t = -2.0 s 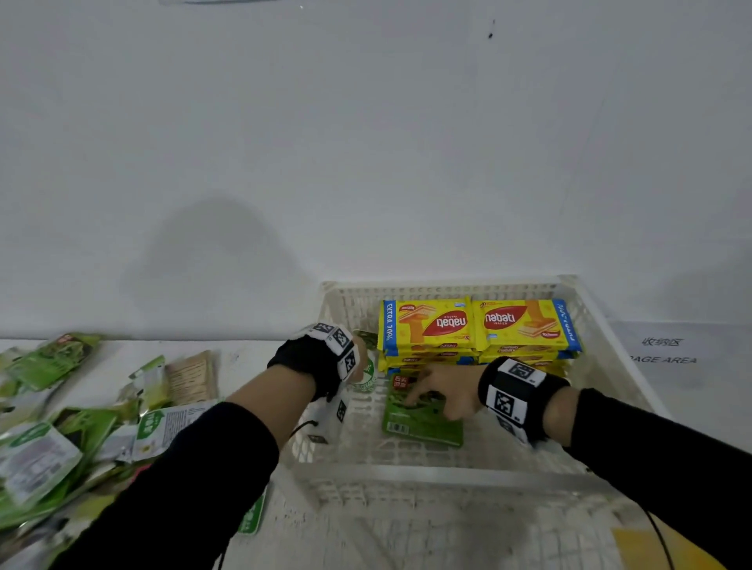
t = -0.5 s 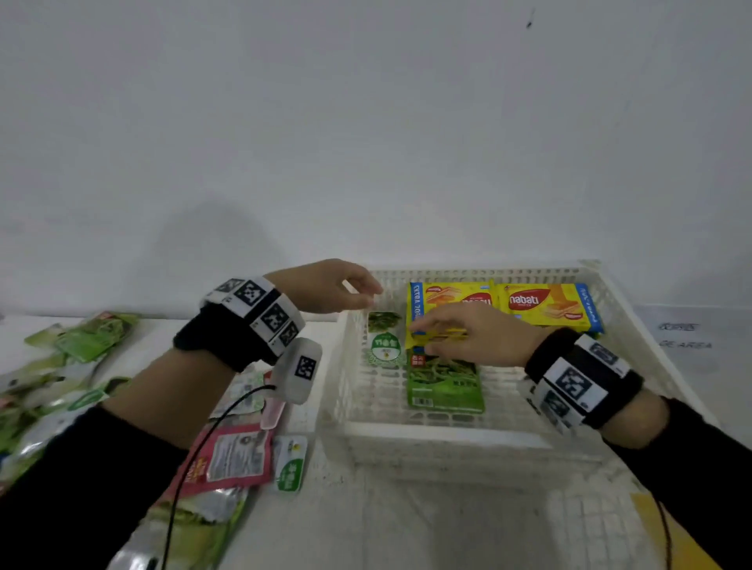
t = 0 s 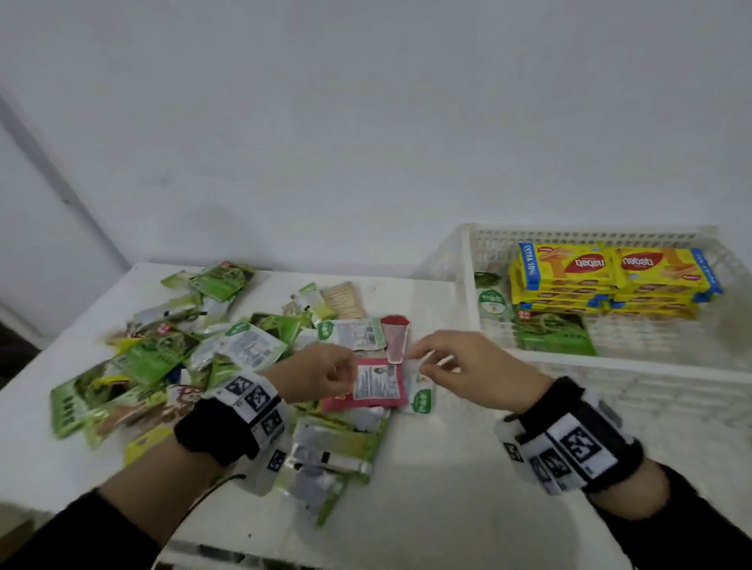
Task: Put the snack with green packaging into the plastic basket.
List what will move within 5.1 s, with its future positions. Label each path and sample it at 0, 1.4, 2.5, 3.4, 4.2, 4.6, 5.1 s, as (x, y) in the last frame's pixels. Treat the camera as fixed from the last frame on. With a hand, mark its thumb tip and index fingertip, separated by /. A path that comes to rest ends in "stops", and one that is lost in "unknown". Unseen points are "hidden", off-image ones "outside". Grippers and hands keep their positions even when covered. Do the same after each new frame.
white and green seaweed pouch: (416, 390) (502, 427) (489, 292) (495, 290) stops
light green Pandan cake packet: hidden (412, 301) (493, 219) (691, 324) (654, 328) stops
light green Pandan cake packet: hidden (354, 411) (354, 411) (354, 411) (354, 411) (354, 411) (330, 405)
left hand: (351, 391)/(355, 384) (407, 322)/(408, 293) (506, 229)/(494, 226) (687, 334)/(679, 322) (664, 308)/(665, 299) (524, 215)/(527, 216) (294, 423)/(300, 417)
right hand: (422, 364)/(404, 357) (521, 411)/(516, 423) (502, 280)/(505, 279) (722, 374)/(714, 384) (713, 365)/(701, 363) (533, 310)/(523, 311) (342, 406)/(333, 400)

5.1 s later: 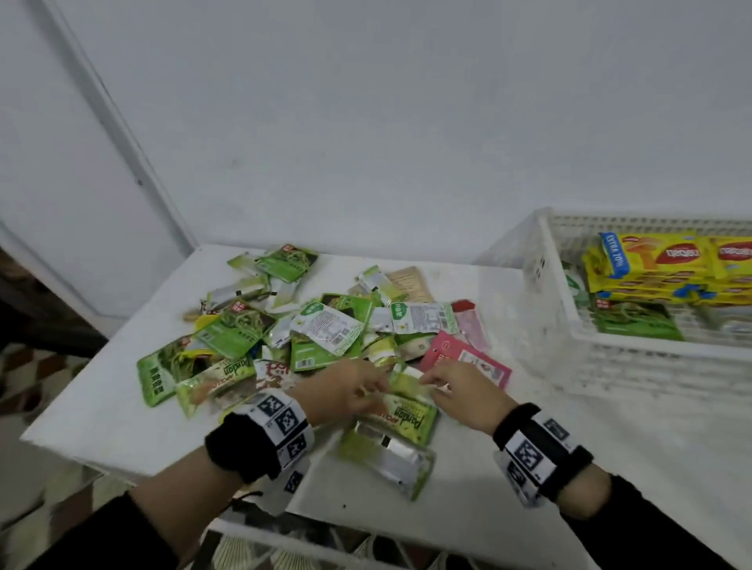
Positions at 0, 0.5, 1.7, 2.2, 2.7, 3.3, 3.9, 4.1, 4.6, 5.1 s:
light green Pandan cake packet: (411, 385) (489, 417) (737, 305) hidden hidden hidden hidden hidden hidden hidden
light green Pandan cake packet: (401, 415) (417, 408) (700, 310) outside outside outside stops
light green Pandan cake packet: (387, 456) (387, 456) (387, 456) (387, 456) (387, 456) (387, 456) (387, 456) (382, 459) (412, 442) (725, 348)
light green Pandan cake packet: hidden hidden hidden hidden hidden hidden (348, 408) (333, 418) (370, 373) (677, 219)
left hand: (384, 401)/(387, 395) (404, 420)/(412, 396) (690, 316)/(680, 305) outside outside outside (411, 333)/(416, 332) (347, 403)/(352, 394) (369, 388)/(375, 359) (650, 225)/(641, 220)
right hand: (429, 386)/(418, 380) (493, 431)/(489, 408) outside outside outside outside (449, 388)/(438, 384) (378, 456)/(377, 434) (419, 465)/(407, 437) (738, 378)/outside

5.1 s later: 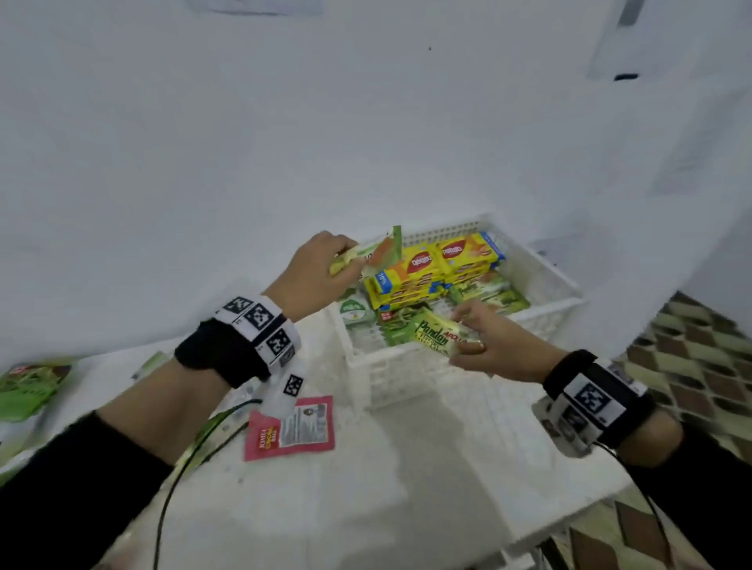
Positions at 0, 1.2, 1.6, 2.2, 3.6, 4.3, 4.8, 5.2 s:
light green Pandan cake packet: (444, 335) (522, 286) (522, 286) (522, 286) (522, 286) hidden hidden hidden
light green Pandan cake packet: (369, 254) (492, 268) (498, 284) (501, 278) (500, 271) hidden hidden hidden
light green Pandan cake packet: hidden hidden hidden hidden hidden (149, 479) (131, 509) (175, 521)
left hand: (362, 259)/(359, 254) (493, 281)/(491, 267) (488, 290)/(487, 281) (509, 298)/(499, 289) (498, 244)/(495, 248) (102, 468)/(108, 472) outside/(5, 561) (5, 535)/(13, 523)
right hand: (450, 359)/(452, 327) (515, 281)/(510, 288) (523, 321)/(518, 318) (528, 316)/(525, 312) (513, 316)/(510, 307) (204, 475)/(199, 478) (151, 507)/(137, 474) (197, 527)/(177, 503)

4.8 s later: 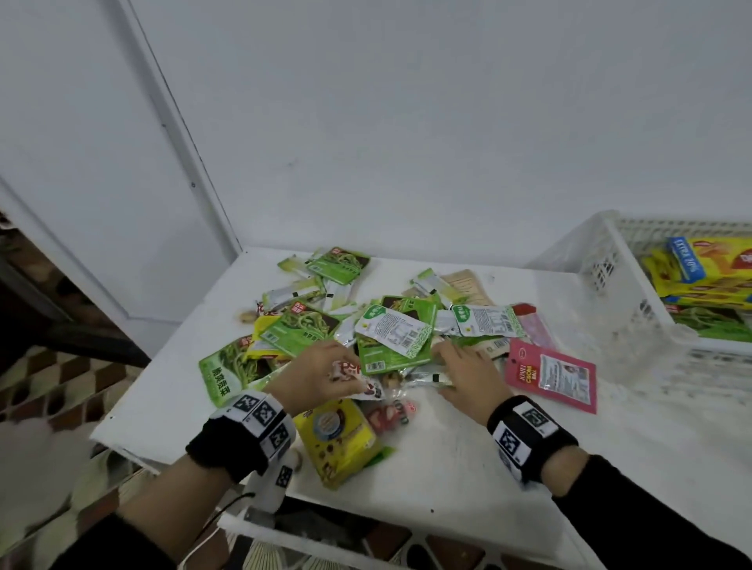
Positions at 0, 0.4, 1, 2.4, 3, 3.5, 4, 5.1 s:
light green Pandan cake packet: (425, 376) (459, 401) (492, 401) outside outside hidden hidden hidden
light green Pandan cake packet: hidden hidden (355, 319) outside outside outside outside outside
left hand: (367, 386)/(360, 368) (362, 352)/(362, 348) (370, 337)/(350, 313) outside outside outside outside outside
right hand: (436, 382)/(431, 353) (473, 415)/(457, 389) (486, 418)/(486, 388) outside outside outside outside outside

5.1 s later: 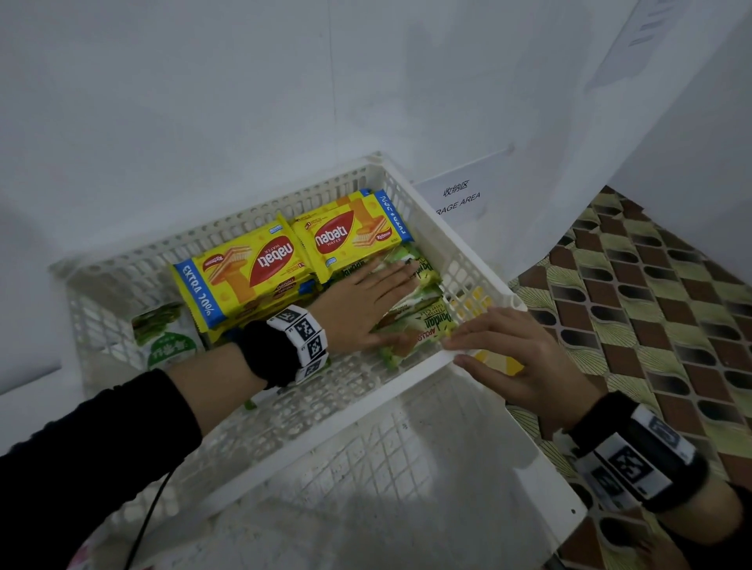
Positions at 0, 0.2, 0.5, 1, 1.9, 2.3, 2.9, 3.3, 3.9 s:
light green Pandan cake packet: (418, 329) (416, 326) (417, 320) (399, 289) stops
white and green seaweed pouch: hidden hidden hidden hidden outside outside outside (137, 309) (154, 357)
left hand: (408, 334)/(414, 273) (409, 348)/(416, 279) (408, 341)/(415, 273) (203, 285)/(214, 230) outside outside outside outside outside
right hand: (458, 358)/(446, 342) (457, 357)/(445, 341) (457, 357)/(446, 343) (324, 430)/(306, 418) outside outside outside (91, 286)/(110, 239) (139, 336)/(159, 316)

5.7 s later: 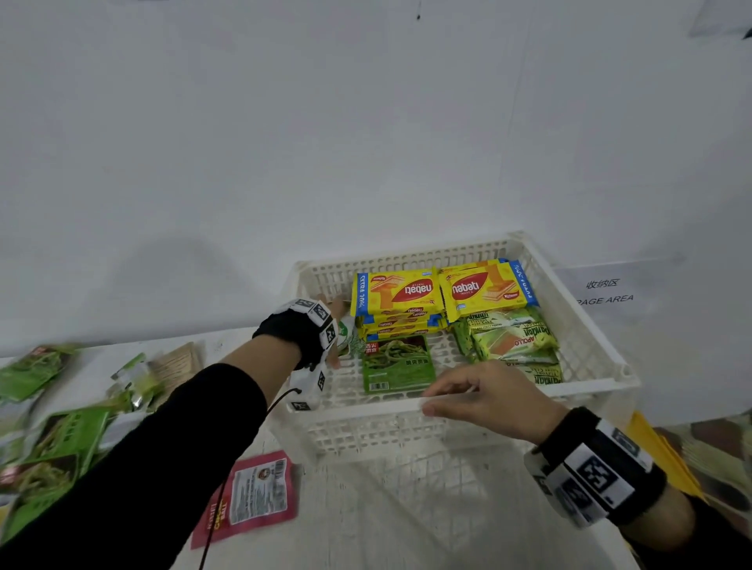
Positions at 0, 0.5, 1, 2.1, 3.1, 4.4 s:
light green Pandan cake packet: hidden hidden hidden (37, 461) (95, 461) (511, 342)
light green Pandan cake packet: (137, 380) (137, 380) (137, 380) (137, 380) (142, 385) (454, 241)
right hand: (425, 407)/(422, 399) (424, 405)/(422, 400) (425, 410)/(422, 402) (92, 458)/(100, 430) (172, 461)/(181, 419) (536, 348)/(534, 329)

